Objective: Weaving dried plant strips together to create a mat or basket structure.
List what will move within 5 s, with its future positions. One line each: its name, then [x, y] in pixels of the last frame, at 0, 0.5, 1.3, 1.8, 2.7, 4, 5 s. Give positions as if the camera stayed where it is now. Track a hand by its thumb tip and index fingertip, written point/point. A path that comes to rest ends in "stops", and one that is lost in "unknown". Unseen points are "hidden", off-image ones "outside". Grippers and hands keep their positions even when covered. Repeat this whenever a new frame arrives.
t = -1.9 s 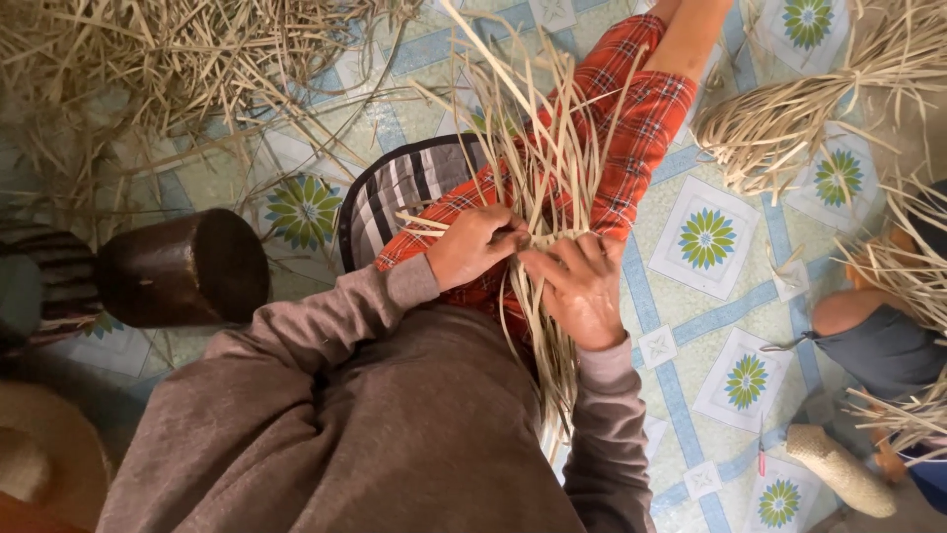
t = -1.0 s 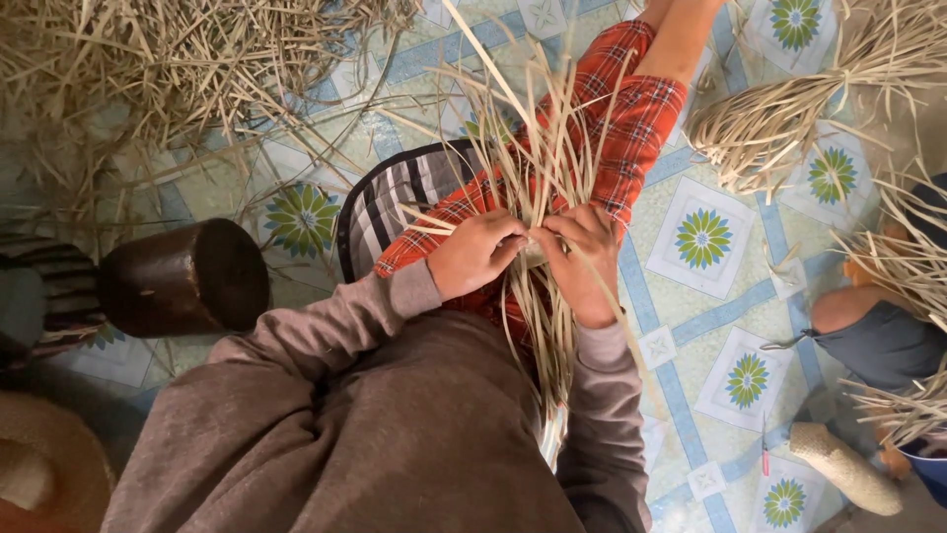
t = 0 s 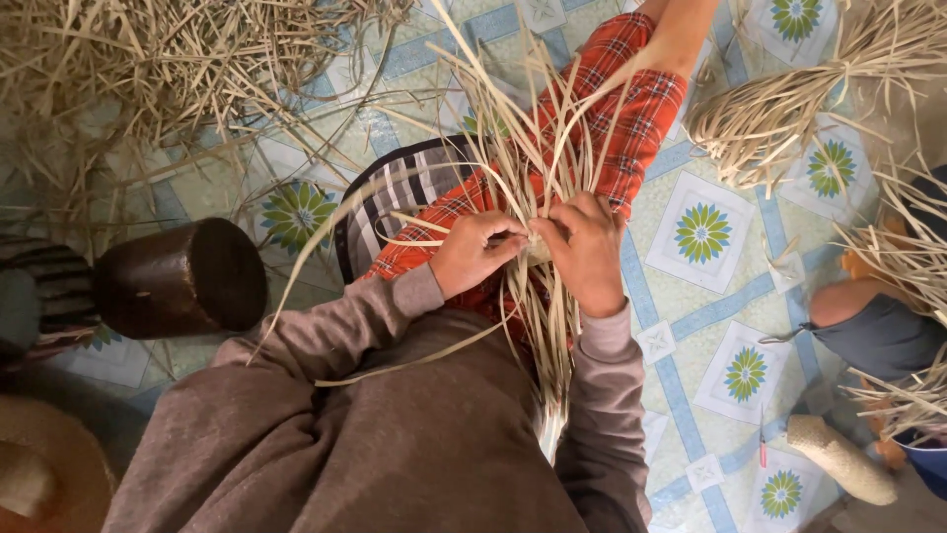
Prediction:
left hand: [526, 241]/[530, 236] [530, 238]/[531, 236] [531, 238]/[520, 242] [525, 224]/[509, 243] [508, 244]/[509, 243] [503, 234]/[503, 244] [507, 232]/[498, 234]
right hand: [533, 219]/[548, 220] [542, 252]/[527, 255] [507, 274]/[534, 272] [564, 373]/[567, 375] [511, 272]/[514, 265] [504, 248]/[488, 246] [545, 312]/[540, 314]

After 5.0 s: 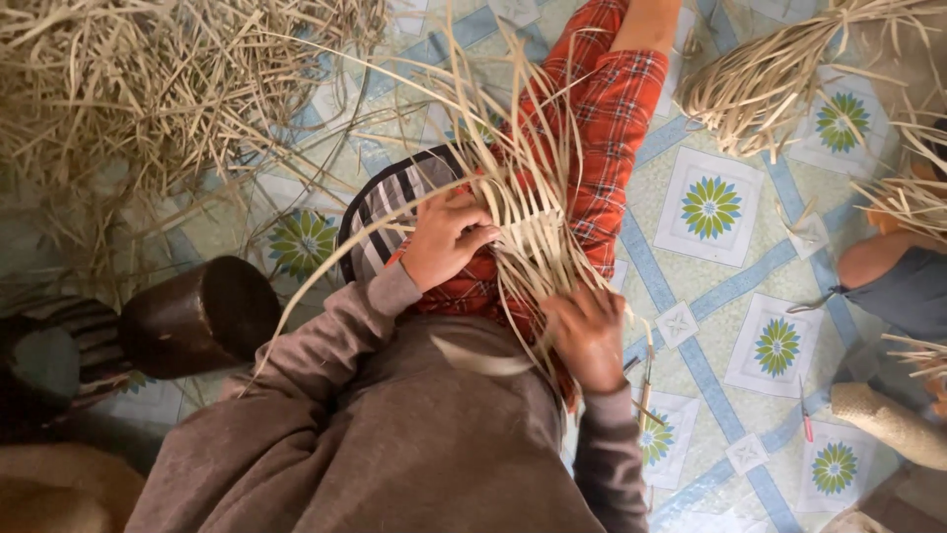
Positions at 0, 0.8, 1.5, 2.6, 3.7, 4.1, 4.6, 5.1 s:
partly woven piece of dried straw strips: [530, 232] [547, 237] [525, 240] [534, 237] [537, 235] [534, 232] [548, 221] [545, 220]
left hand: [500, 228]/[492, 232] [533, 223]/[506, 228] [491, 218]/[486, 249] [522, 228]/[519, 229] [514, 241]/[510, 208] [526, 225]/[514, 194] [473, 177]/[483, 179] [507, 105]/[505, 138]
right hand: [549, 303]/[544, 306] [512, 320]/[605, 243] [523, 291]/[590, 248] [525, 290]/[579, 249] [552, 313]/[607, 231] [496, 313]/[582, 235] [575, 275]/[587, 248] [550, 277]/[564, 262]

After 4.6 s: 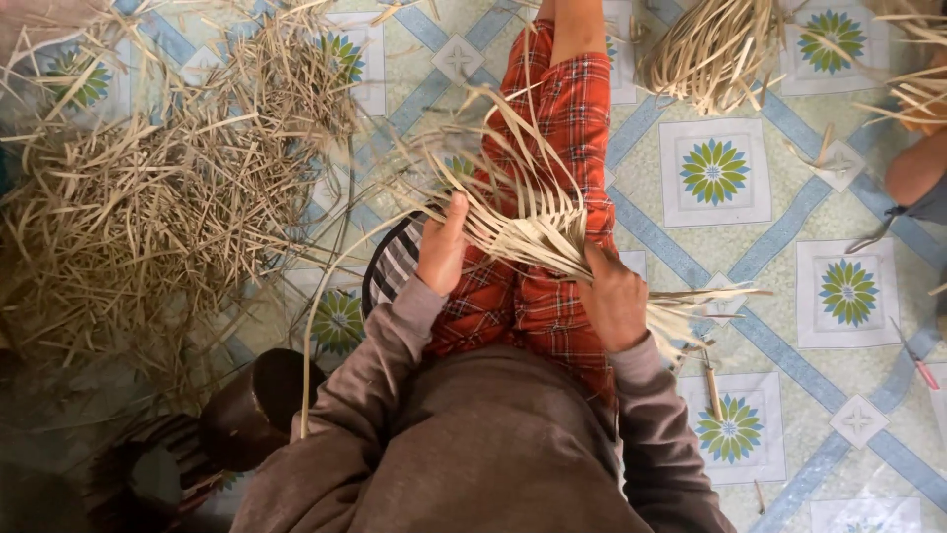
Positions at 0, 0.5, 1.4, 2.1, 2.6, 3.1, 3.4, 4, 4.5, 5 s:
partly woven piece of dried straw strips: [536, 237] [526, 237] [517, 265] [520, 240] [505, 255] [507, 263] stops
left hand: [455, 218]/[469, 217] [449, 152]/[463, 178] [471, 221]/[485, 168] [479, 164]/[469, 177] [461, 179]/[476, 157] [468, 182]/[482, 157] [468, 182]/[485, 157] [472, 179]/[496, 162] [474, 180]/[494, 161] [473, 170]/[486, 187]
right hand: [577, 279]/[579, 250] [554, 288]/[564, 270] [578, 258]/[564, 262] [587, 247]/[570, 222] [521, 344]/[547, 276] [545, 245]/[540, 236] [546, 239]/[537, 235] [537, 251]/[529, 237] stops

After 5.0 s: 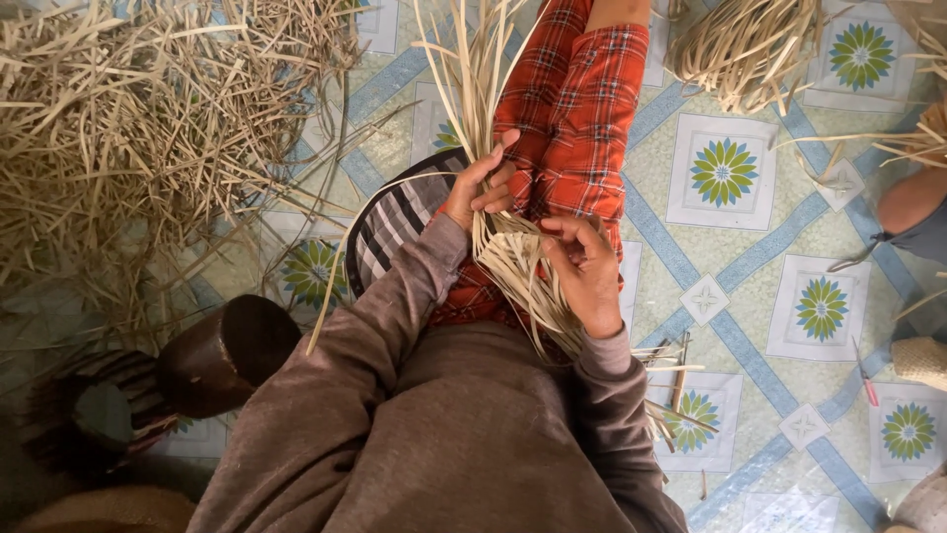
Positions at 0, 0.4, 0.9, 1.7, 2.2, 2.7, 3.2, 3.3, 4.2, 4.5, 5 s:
partly woven piece of dried straw strips: [512, 249] [515, 248] [535, 241] [550, 217] [540, 214] [532, 224] [531, 228] [532, 227] [535, 234] [543, 229] [546, 227]
left hand: [496, 139]/[507, 161] [507, 141]/[507, 160] [519, 135]/[509, 136] [516, 95]/[469, 116] [458, 110]/[472, 104] [389, 95]/[327, 55] [495, 203]/[502, 207] [501, 193]/[499, 211] [523, 210]/[511, 239] [494, 216]/[505, 198] [516, 244]/[513, 223]
right hand: [545, 240]/[546, 223] [539, 232]/[539, 222] [513, 301]/[583, 204] [518, 281]/[585, 232] [553, 278]/[575, 248] [559, 294]/[571, 248] [556, 288]/[569, 249] [553, 290]/[570, 248] [540, 282]/[566, 232] [570, 279]/[587, 228] [547, 278]/[579, 231]

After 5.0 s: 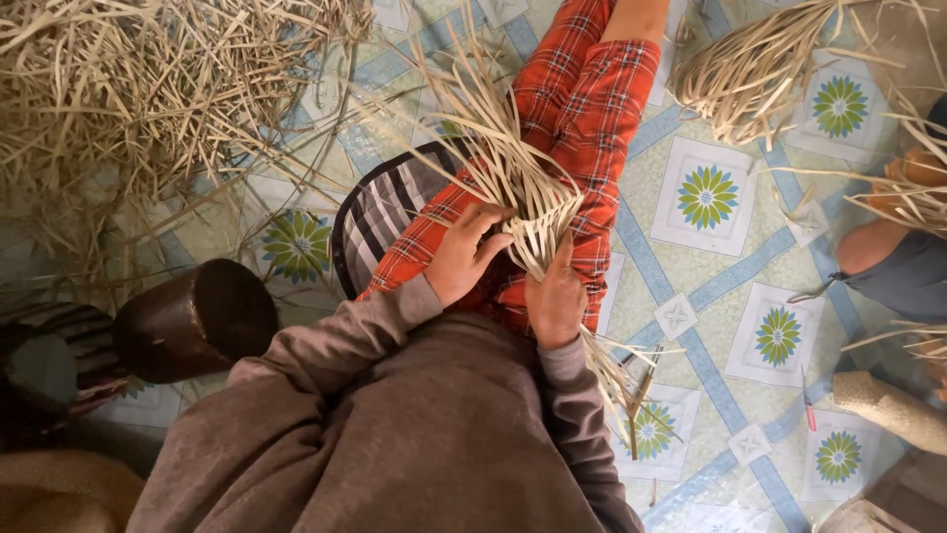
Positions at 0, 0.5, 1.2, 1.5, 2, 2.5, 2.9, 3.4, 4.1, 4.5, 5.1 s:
partly woven piece of dried straw strips: [542, 225] [538, 221] [518, 209] [522, 208] [526, 211] [530, 209] [530, 210] [530, 210] [530, 215] [527, 220] [525, 222]
left hand: [512, 238]/[511, 217] [500, 226]/[491, 207] [502, 228]/[486, 203] [497, 218]/[484, 208] [462, 240]/[445, 264] [481, 238]/[486, 208] [484, 222]/[482, 209] [493, 247]/[483, 235] [494, 246]/[476, 233] [519, 213]/[483, 233] [495, 199]/[486, 235]
right hand: [534, 277]/[571, 234] [531, 273]/[563, 231] [514, 273]/[543, 232] [509, 271]/[542, 243] [516, 268]/[541, 243] [522, 266]/[530, 244] [523, 265]/[527, 247] [523, 264]/[530, 246] [534, 271]/[565, 239] [526, 283]/[552, 240] [511, 281]/[555, 245]

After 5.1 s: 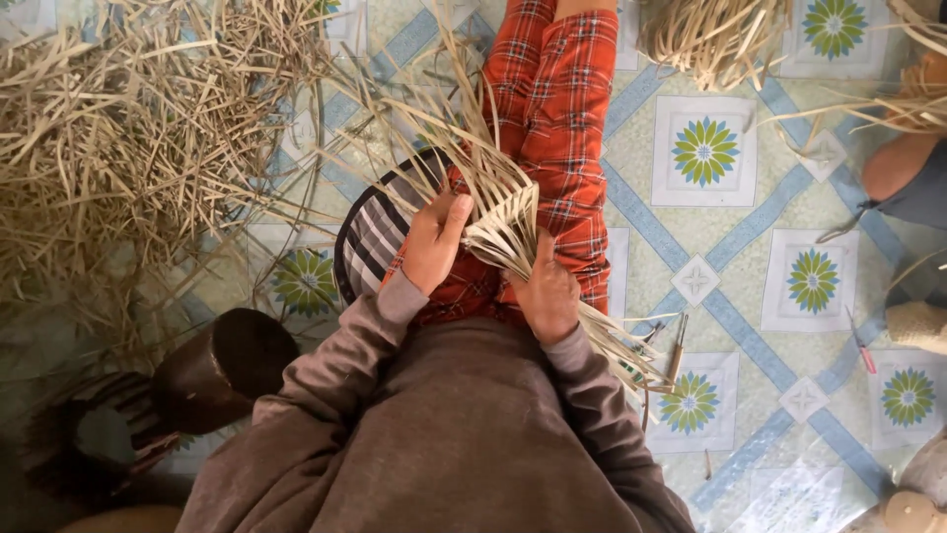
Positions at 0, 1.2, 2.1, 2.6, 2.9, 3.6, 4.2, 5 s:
partly woven piece of dried straw strips: [503, 216] [502, 215] [504, 211] [507, 212] [535, 210] [547, 231] [550, 231] [537, 232]
left hand: [460, 201]/[462, 238] [483, 211]/[465, 229] [488, 202]/[470, 224] [499, 199]/[468, 225] [504, 202]/[504, 184] [490, 211]/[503, 210] [509, 221]/[504, 223] [517, 229]/[489, 226]
right hand: [506, 277]/[542, 232] [530, 268]/[537, 228] [529, 267]/[528, 225] [514, 275]/[538, 236] [520, 247]/[513, 271] [546, 248]/[529, 268] [548, 247]/[531, 270] [529, 254]/[517, 272]

